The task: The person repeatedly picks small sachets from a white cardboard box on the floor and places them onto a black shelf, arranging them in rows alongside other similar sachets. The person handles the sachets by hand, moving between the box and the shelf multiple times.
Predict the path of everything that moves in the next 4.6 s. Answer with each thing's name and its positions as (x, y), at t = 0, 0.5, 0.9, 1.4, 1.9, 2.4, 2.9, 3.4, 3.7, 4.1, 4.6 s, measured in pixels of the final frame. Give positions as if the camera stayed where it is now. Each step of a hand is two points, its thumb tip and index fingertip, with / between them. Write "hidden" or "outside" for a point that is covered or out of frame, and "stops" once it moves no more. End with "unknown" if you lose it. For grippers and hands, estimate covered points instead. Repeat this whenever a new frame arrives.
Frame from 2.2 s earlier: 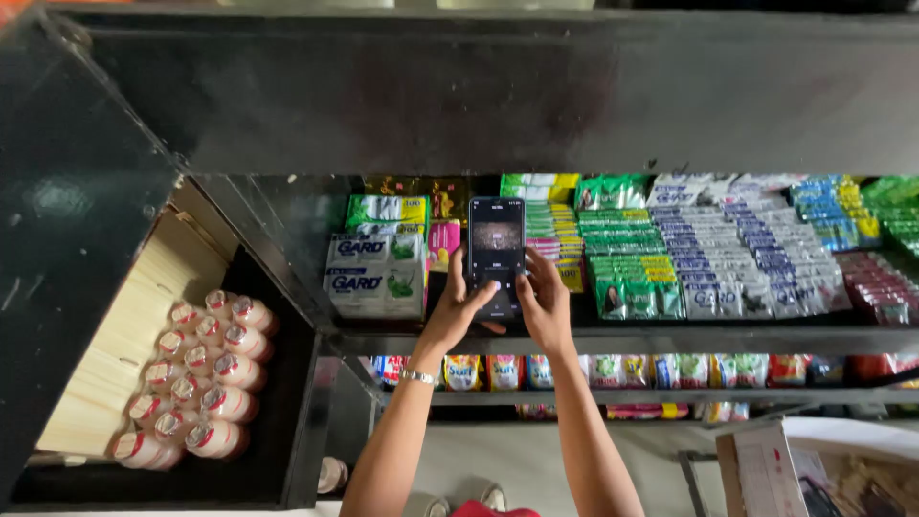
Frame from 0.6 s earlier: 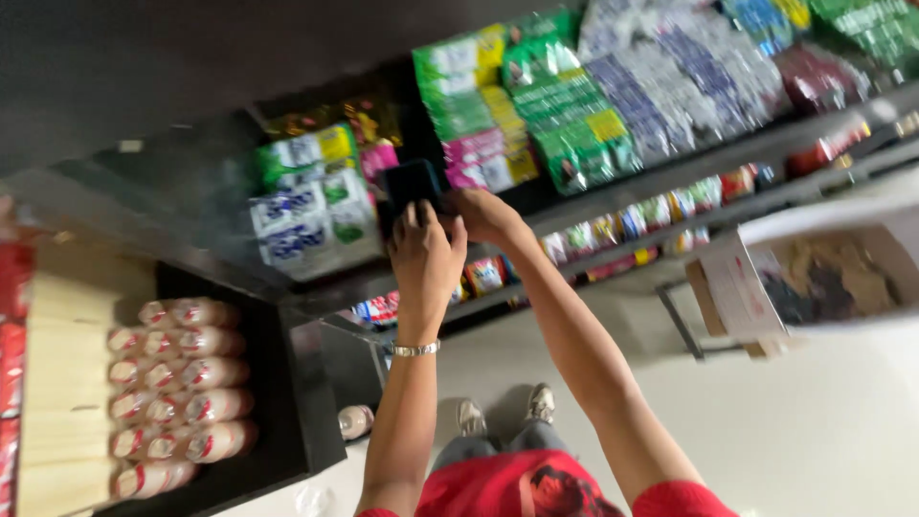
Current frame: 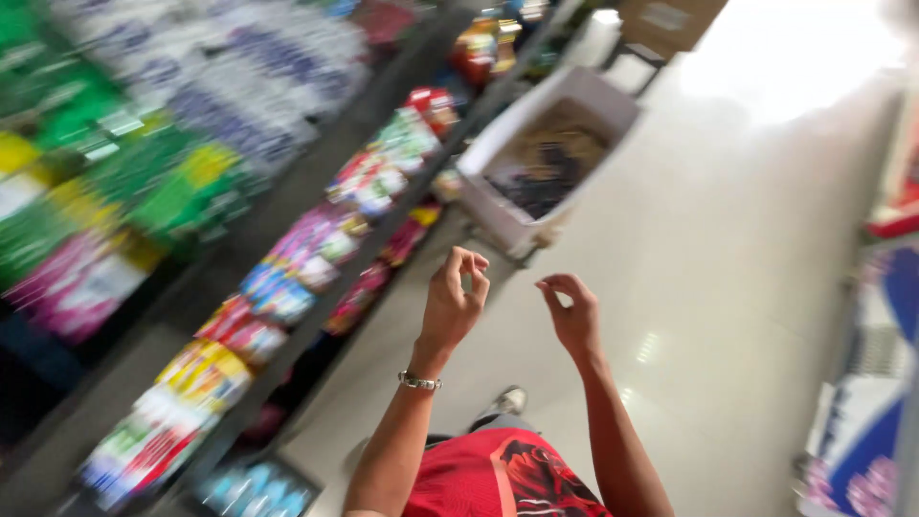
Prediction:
black Keratin sachet: hidden (529, 146) (529, 146) (529, 146) (529, 146) (529, 146) (525, 140) (559, 82) outside outside outside
left hand: (478, 268)/(477, 264) (539, 250)/(537, 244) (552, 199)/(548, 196) (548, 185)/(549, 189) (560, 181)/(559, 177) (573, 182)/(563, 180) (567, 157)/(560, 156) (557, 112)/(549, 119) (604, 34)/(572, 24) outside outside
right hand: (543, 286)/(546, 282) (640, 285)/(643, 277) (667, 226)/(672, 217) (663, 125)/(650, 114) (611, 96)/(586, 101) (563, 152)/(553, 148) (536, 149)/(531, 137) (576, 93)/(565, 88) (638, 9)/outside outside outside

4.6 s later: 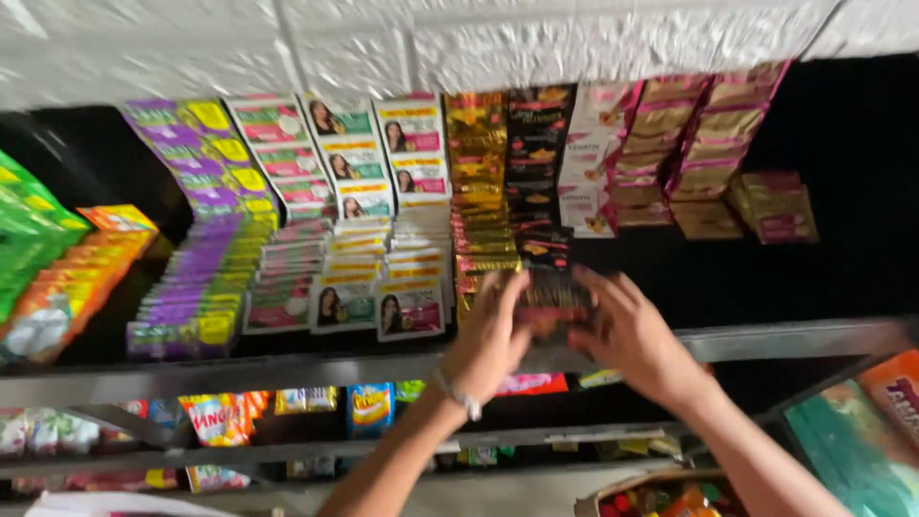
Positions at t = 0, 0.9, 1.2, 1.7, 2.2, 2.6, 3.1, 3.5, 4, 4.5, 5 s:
black Keratin sachet: (553, 302) (564, 231) (566, 237) (568, 243) hidden hidden hidden hidden hidden (462, 262) hidden
black Keratin sachet: (312, 495) (312, 495) (312, 495) (312, 495) (312, 495) (312, 495) (283, 516) (269, 500) (325, 446) (486, 419) (532, 243)
left hand: (534, 327)/(525, 274) (550, 264)/(539, 245) (548, 265)/(539, 242) (563, 244)/(552, 232) (322, 369)/(325, 373) outside outside outside (309, 471)/(300, 428) (464, 457)/(458, 394) (494, 273)/(501, 207)
right hand: (576, 341)/(577, 270) (556, 243)/(577, 199) (562, 229)/(569, 199) (577, 248)/(565, 222) (431, 361)/(413, 352) (322, 487)/(324, 485) outside/(282, 506) (272, 502)/(271, 498) (339, 463)/(364, 396) (503, 461)/(507, 379) (547, 273)/(551, 195)

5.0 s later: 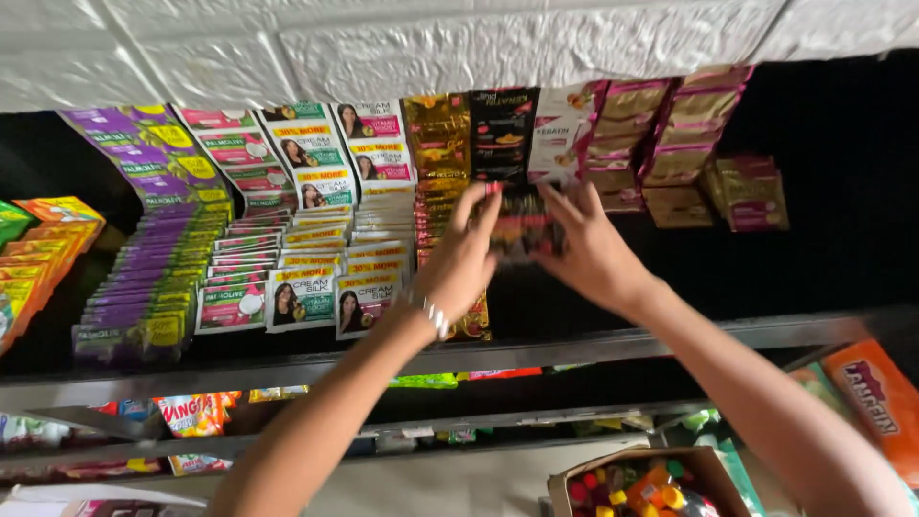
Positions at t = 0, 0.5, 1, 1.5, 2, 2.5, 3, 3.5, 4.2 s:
black Keratin sachet: (523, 227) (519, 230) (515, 230) (495, 265) stops
left hand: (486, 255)/(493, 192) (489, 228)/(490, 216) (488, 234)/(486, 231) (268, 438)/(283, 372) outside outside outside outside outside/(162, 509)
right hand: (536, 255)/(541, 181) (523, 251)/(523, 195) (518, 255)/(528, 206) (533, 356)/(524, 325) outside outside outside outside (209, 503)/(207, 492)

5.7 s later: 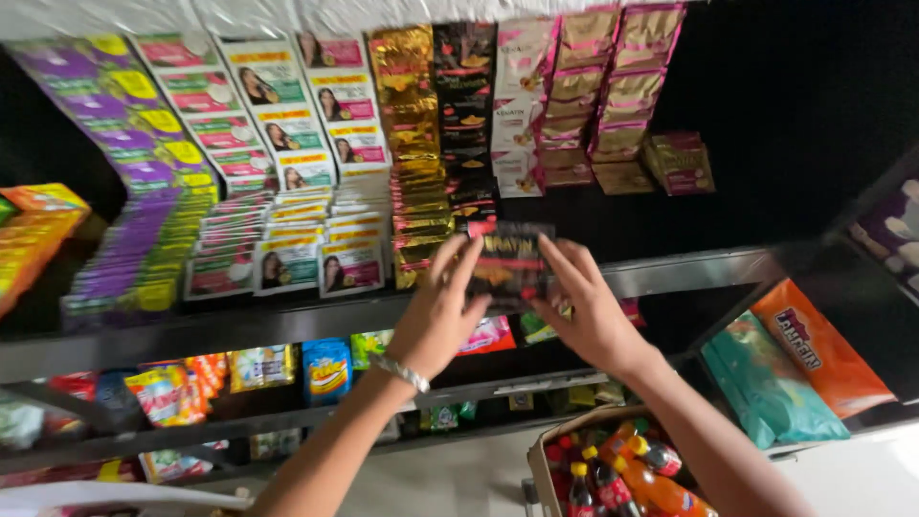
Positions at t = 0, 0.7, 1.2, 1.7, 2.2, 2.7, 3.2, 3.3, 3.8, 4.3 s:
black Keratin sachet: (510, 266) (499, 226) (499, 237) (451, 229) stops
black Keratin sachet: hidden hidden hidden hidden hidden hidden hidden hidden (269, 505) (275, 474)
left hand: (486, 303)/(475, 238) (467, 219)/(472, 202) (472, 237)/(473, 233) (285, 393)/(270, 344) outside outside outside outside outside outside
right hand: (537, 308)/(539, 238) (505, 240)/(502, 201) (504, 257)/(506, 210) (420, 340)/(390, 317) outside outside outside outside outside (268, 489)/(277, 493)

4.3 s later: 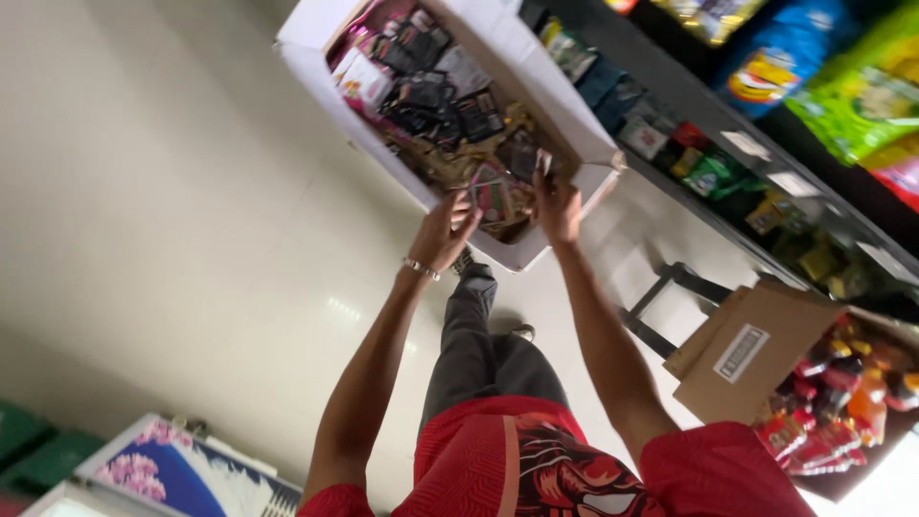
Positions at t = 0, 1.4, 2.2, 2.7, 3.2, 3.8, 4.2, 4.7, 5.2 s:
black Keratin sachet: (540, 167) outside outside outside outside outside stops
left hand: (472, 217)/(459, 200) outside outside outside outside (532, 194)/(516, 202) (387, 213)/(351, 201) (399, 215)/(380, 203) (393, 213)/(374, 196)
right hand: (534, 180)/(534, 187) outside outside outside outside (733, 217)/(755, 216) (460, 204)/(458, 189) (409, 197)/(376, 171) (409, 201)/(372, 169)

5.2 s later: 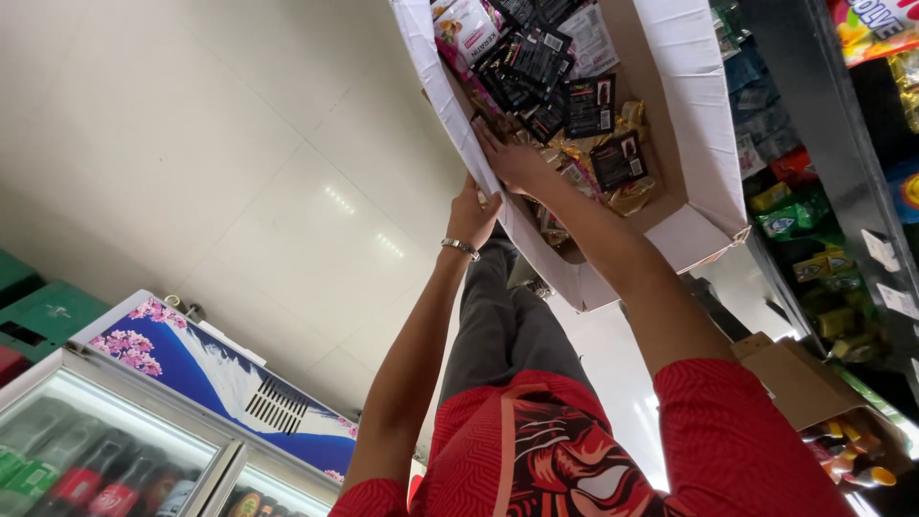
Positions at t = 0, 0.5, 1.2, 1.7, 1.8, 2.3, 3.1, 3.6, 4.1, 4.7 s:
black Keratin sachet: hidden (495, 152) (530, 149) (688, 340) (733, 391) outside outside outside outside outside
left hand: (498, 194)/(478, 163) (495, 190)/(476, 161) (489, 197)/(472, 169) (691, 317)/(689, 294) (746, 362)/(725, 354) outside outside outside outside outside
right hand: (508, 175)/(479, 124) (515, 169)/(505, 151) (526, 162)/(530, 151) (705, 341)/(703, 334) (782, 400)/(767, 389) outside outside outside outside outside

